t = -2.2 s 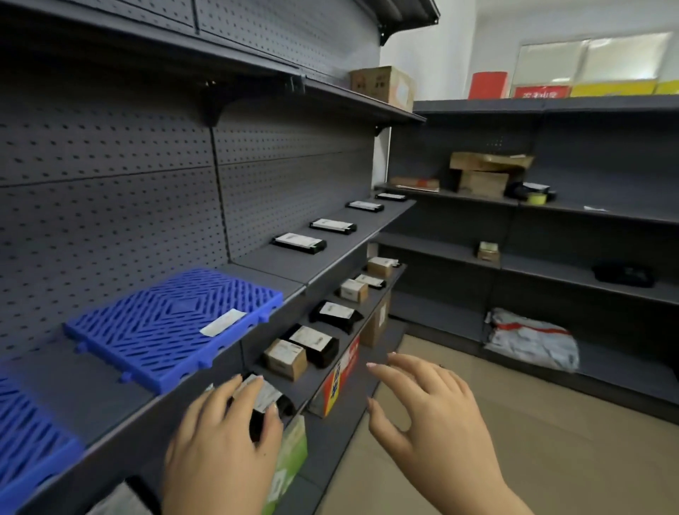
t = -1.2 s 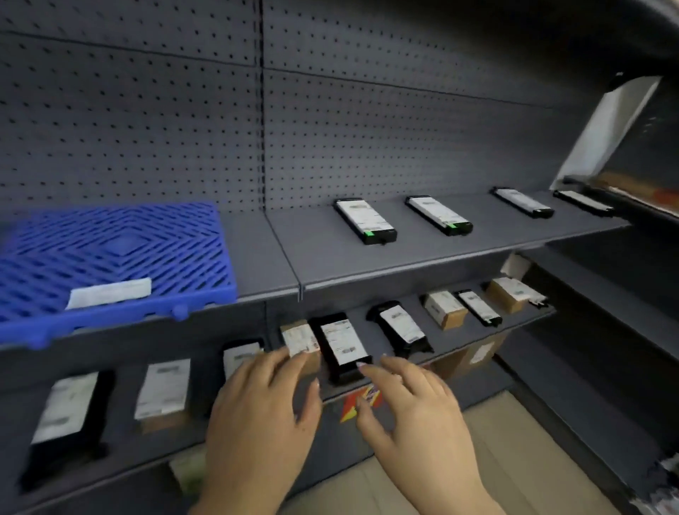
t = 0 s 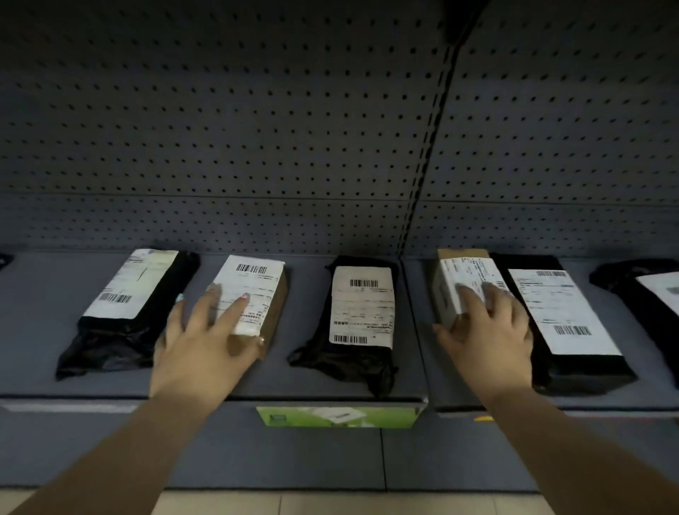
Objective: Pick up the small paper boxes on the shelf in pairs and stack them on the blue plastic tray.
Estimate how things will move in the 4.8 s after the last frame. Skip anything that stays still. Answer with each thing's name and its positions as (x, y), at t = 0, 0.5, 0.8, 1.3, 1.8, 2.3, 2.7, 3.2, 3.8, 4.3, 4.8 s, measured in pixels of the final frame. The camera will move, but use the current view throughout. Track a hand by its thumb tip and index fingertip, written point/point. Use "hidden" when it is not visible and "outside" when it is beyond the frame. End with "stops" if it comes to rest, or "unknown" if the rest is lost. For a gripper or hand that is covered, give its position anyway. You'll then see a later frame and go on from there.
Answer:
small cardboard box with white label: (249, 301) (252, 288) (239, 314) hidden hidden hidden hidden hidden hidden hidden hidden
small cardboard box with label wrapped over its side: (467, 289) (467, 285) (459, 335) hidden hidden hidden hidden hidden hidden hidden hidden
left hand: (259, 337)/(245, 292) (271, 325)/(271, 296) (267, 356)/(266, 323) unknown
right hand: (437, 328)/(462, 289) (458, 310)/(462, 281) (447, 363)/(457, 330) unknown

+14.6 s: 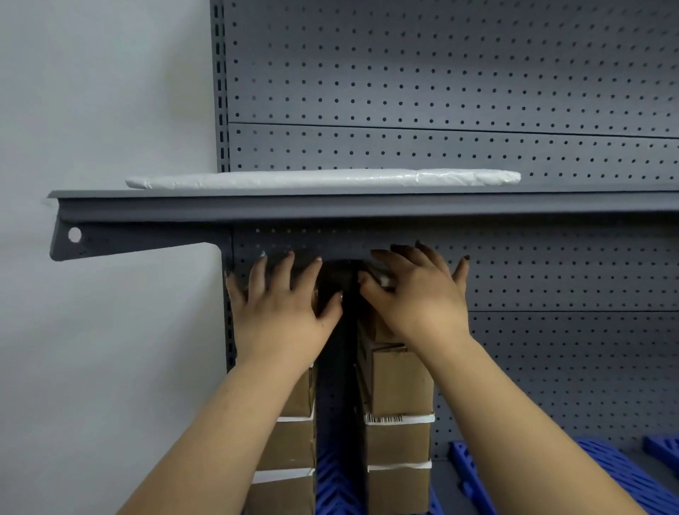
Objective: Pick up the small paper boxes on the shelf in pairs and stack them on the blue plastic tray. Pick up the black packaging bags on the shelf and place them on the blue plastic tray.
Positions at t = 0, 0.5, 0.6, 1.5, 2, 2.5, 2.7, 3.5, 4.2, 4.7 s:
small brown box with white top: (395, 303) (408, 301) stops
left hand: (337, 291)/(315, 251) (323, 336)/(310, 302) (319, 365)/(308, 326) outside unknown
right hand: (363, 270)/(373, 245) (390, 325)/(396, 302) (405, 360)/(405, 330) outside unknown

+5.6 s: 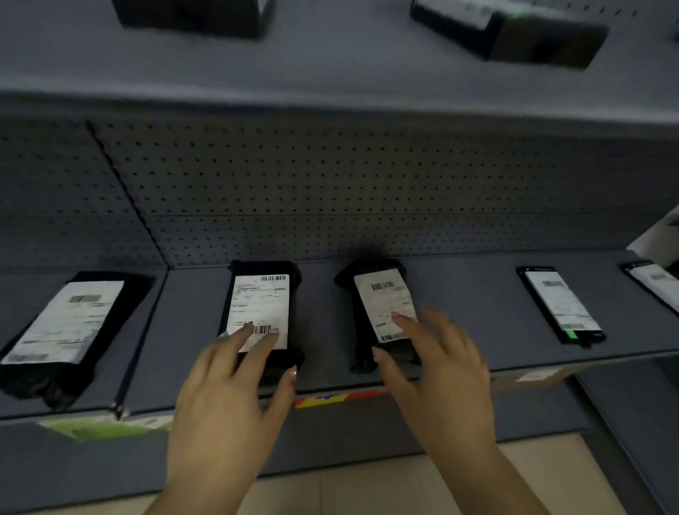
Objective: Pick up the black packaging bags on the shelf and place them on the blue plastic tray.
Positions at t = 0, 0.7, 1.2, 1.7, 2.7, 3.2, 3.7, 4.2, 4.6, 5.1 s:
large black bag with white label: (260, 316) (257, 317) hidden hidden hidden hidden hidden hidden outside outside
black packaging bag with white label: (384, 311) (386, 307) hidden hidden hidden hidden hidden outside outside outside
left hand: (290, 375)/(273, 342) (291, 352)/(280, 321) unknown
right hand: (382, 352)/(394, 317) (358, 338)/(370, 310) unknown

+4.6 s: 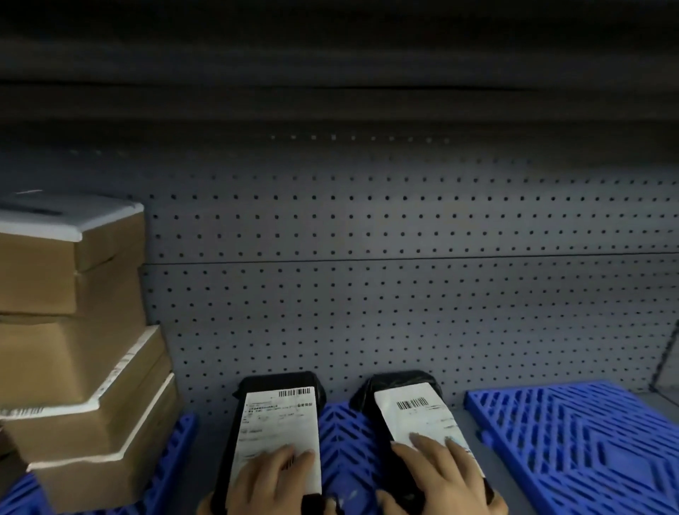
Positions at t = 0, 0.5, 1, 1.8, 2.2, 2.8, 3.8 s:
large black bag with white label: (276, 444) (282, 443) (290, 422) stops
left hand: outside/(353, 481) outside outside unknown
right hand: outside/(380, 460) outside/(414, 482) outside unknown

